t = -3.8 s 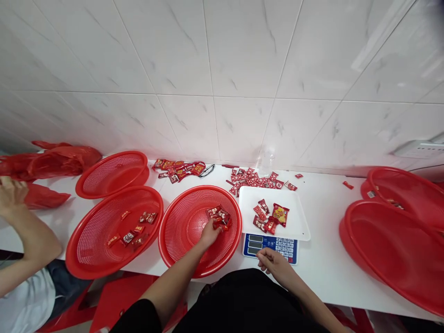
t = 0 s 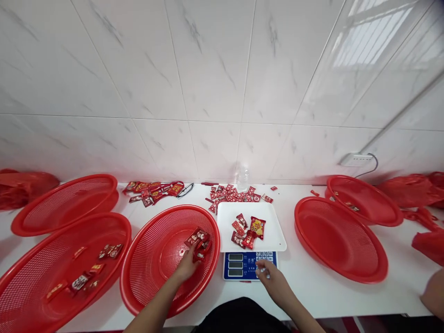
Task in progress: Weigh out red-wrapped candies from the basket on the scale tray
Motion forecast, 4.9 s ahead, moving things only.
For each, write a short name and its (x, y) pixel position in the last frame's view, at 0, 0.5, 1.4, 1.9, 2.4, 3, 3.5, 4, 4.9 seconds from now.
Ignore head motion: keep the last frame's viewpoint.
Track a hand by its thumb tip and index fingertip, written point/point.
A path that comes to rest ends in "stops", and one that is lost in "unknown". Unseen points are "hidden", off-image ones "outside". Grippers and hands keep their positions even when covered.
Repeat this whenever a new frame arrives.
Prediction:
handful of red candies with yellow packet: (255, 231) (255, 230) (323, 233) (336, 258) stops
small bunch of red candies: (239, 230) (239, 230) (239, 230) (237, 231) (272, 227) (322, 238) stops
dark red candy packet: hidden hidden hidden hidden hidden hidden hidden (208, 241) (234, 240)
left hand: (199, 260)/(198, 241) (201, 264)/(198, 240) (201, 262)/(199, 240) (200, 265)/(199, 242) (202, 266)/(201, 243) (207, 254)/(203, 235) (196, 244)/(200, 239) (206, 235)/(210, 238) (209, 253)/(203, 245)
right hand: (258, 270)/(255, 264) (247, 245)/(247, 227) (314, 224)/(321, 216) (233, 241)/(233, 226) (266, 226)/(267, 222) (292, 251)/(289, 245) (268, 266)/(264, 263) (267, 271)/(262, 267) (266, 276)/(262, 273)

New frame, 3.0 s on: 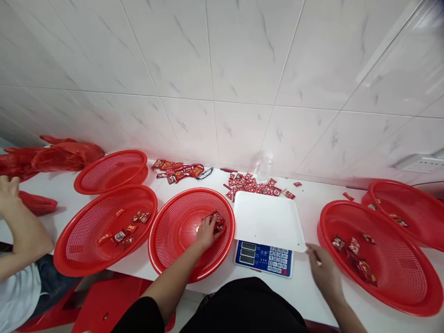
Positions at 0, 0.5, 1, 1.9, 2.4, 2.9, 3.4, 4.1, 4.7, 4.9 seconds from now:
dark red candy packet: hidden hidden (222, 224) (249, 229) stops
handful of small red candies: hidden hidden hidden hidden (219, 239) (219, 239) (220, 242) (217, 237) (244, 220) (245, 217)
small orange candy: hidden hidden hidden hidden hidden hidden hidden (223, 235) (255, 224) (263, 221)
left hand: (220, 234)/(218, 216) (211, 223)/(215, 220) (222, 218)/(225, 221) (222, 234)/(217, 225) (227, 225)/(226, 228) (227, 228)/(225, 231) (227, 229)/(225, 233) (220, 231)/(218, 228) (248, 213)/(245, 211) (250, 210)/(249, 209)
right hand: (311, 251)/(308, 244) (282, 260)/(277, 256) (279, 264)/(274, 259) (278, 268)/(273, 264) stops

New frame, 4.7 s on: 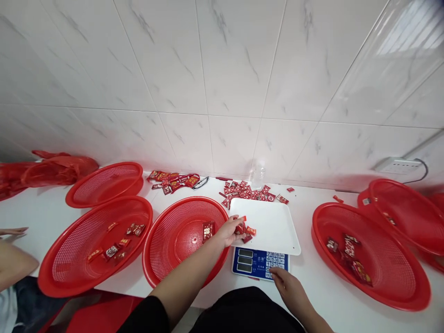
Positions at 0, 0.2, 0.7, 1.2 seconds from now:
left hand: (243, 219)/(241, 217) (245, 216)/(245, 215) (217, 225)/(213, 218) (225, 227)/(224, 225)

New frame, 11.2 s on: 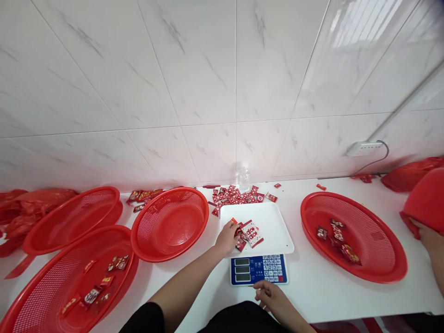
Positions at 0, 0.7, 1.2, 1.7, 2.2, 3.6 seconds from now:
white and red patterned packet: (252, 235) (253, 237) (243, 257) (244, 266) (242, 264) (234, 267)
small red candy: hidden hidden (247, 237) (247, 237) (247, 237) (263, 245)
left hand: (238, 237)/(241, 228) (237, 241)/(241, 241) (249, 261)/(252, 263) (249, 270)/(253, 281) (247, 271)/(249, 279) (239, 278)/(241, 279)
right hand: (257, 289)/(253, 289) (257, 248)/(255, 231) (247, 271)/(247, 245) (252, 276)/(250, 292) (252, 267)/(249, 284) (260, 246)/(262, 239)

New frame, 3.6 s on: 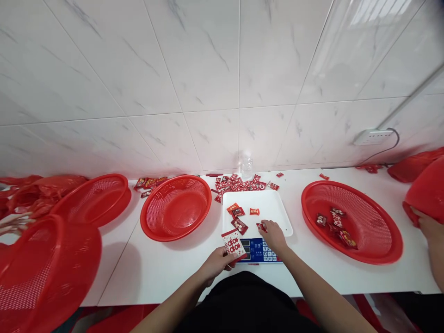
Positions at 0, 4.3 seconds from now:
round red plastic basket: (176, 207) (196, 194)
white and red patterned packet: (234, 245) (247, 221)
small red candy: (262, 227) (256, 215)
left hand: (238, 254)/(240, 256) (183, 223)/(183, 218)

